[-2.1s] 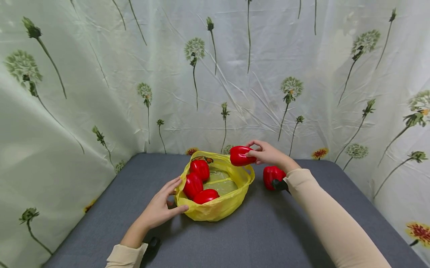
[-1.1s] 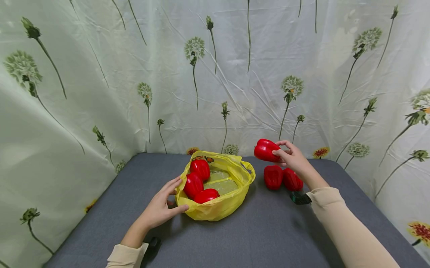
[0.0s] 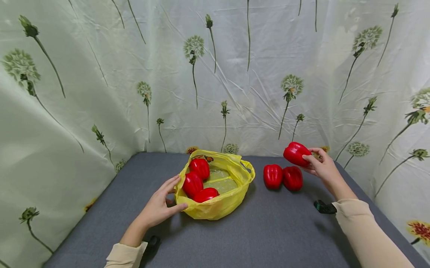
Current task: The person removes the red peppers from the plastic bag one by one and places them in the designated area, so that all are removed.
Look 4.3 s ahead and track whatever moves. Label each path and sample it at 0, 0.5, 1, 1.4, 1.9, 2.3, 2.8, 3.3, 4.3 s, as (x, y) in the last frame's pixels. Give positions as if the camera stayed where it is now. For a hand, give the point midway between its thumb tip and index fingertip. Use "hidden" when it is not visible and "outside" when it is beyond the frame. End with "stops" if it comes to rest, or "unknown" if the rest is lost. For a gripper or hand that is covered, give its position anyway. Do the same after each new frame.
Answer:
red bell pepper: (297, 154) (308, 159) (313, 165) (314, 171) (313, 175) (314, 177) stops
right hand: (303, 153) (314, 158) (321, 166) (323, 172) (322, 176) (323, 178) (324, 179) (324, 180) (323, 183)

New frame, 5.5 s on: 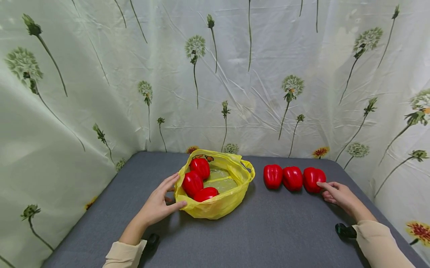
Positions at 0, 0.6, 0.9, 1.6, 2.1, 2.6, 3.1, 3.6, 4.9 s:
right hand: (321, 186) (326, 182) (329, 172) (296, 152) (263, 150) (236, 148) (216, 151) (202, 165) (203, 194)

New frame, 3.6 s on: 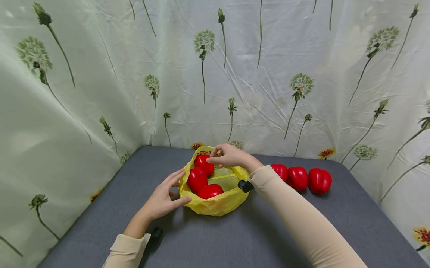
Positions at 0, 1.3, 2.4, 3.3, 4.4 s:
red bell pepper: (211, 192) (211, 192) (213, 189) (218, 185) (217, 185)
right hand: (208, 162) (208, 191) (211, 185) (218, 178) (216, 176)

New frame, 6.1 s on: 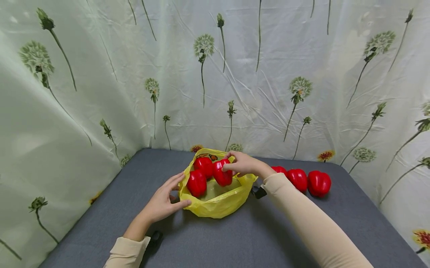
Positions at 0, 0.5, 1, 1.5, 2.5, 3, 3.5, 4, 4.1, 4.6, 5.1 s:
red bell pepper: (222, 172) (231, 168) (238, 166) (248, 166) (267, 169) (274, 175) (279, 184) (278, 193) (279, 195) (278, 199) (279, 202)
right hand: (221, 166) (230, 161) (239, 158) (250, 158) (270, 162) (277, 168) (282, 178) (283, 188) (283, 189) (282, 192) (282, 195)

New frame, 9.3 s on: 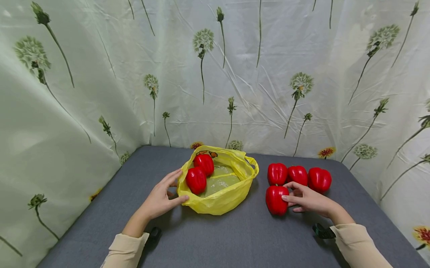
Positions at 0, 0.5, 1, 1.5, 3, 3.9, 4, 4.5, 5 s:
right hand: (282, 195) (283, 194) (286, 193) (282, 167) (215, 156) (197, 166) (196, 167) (194, 173) (194, 174)

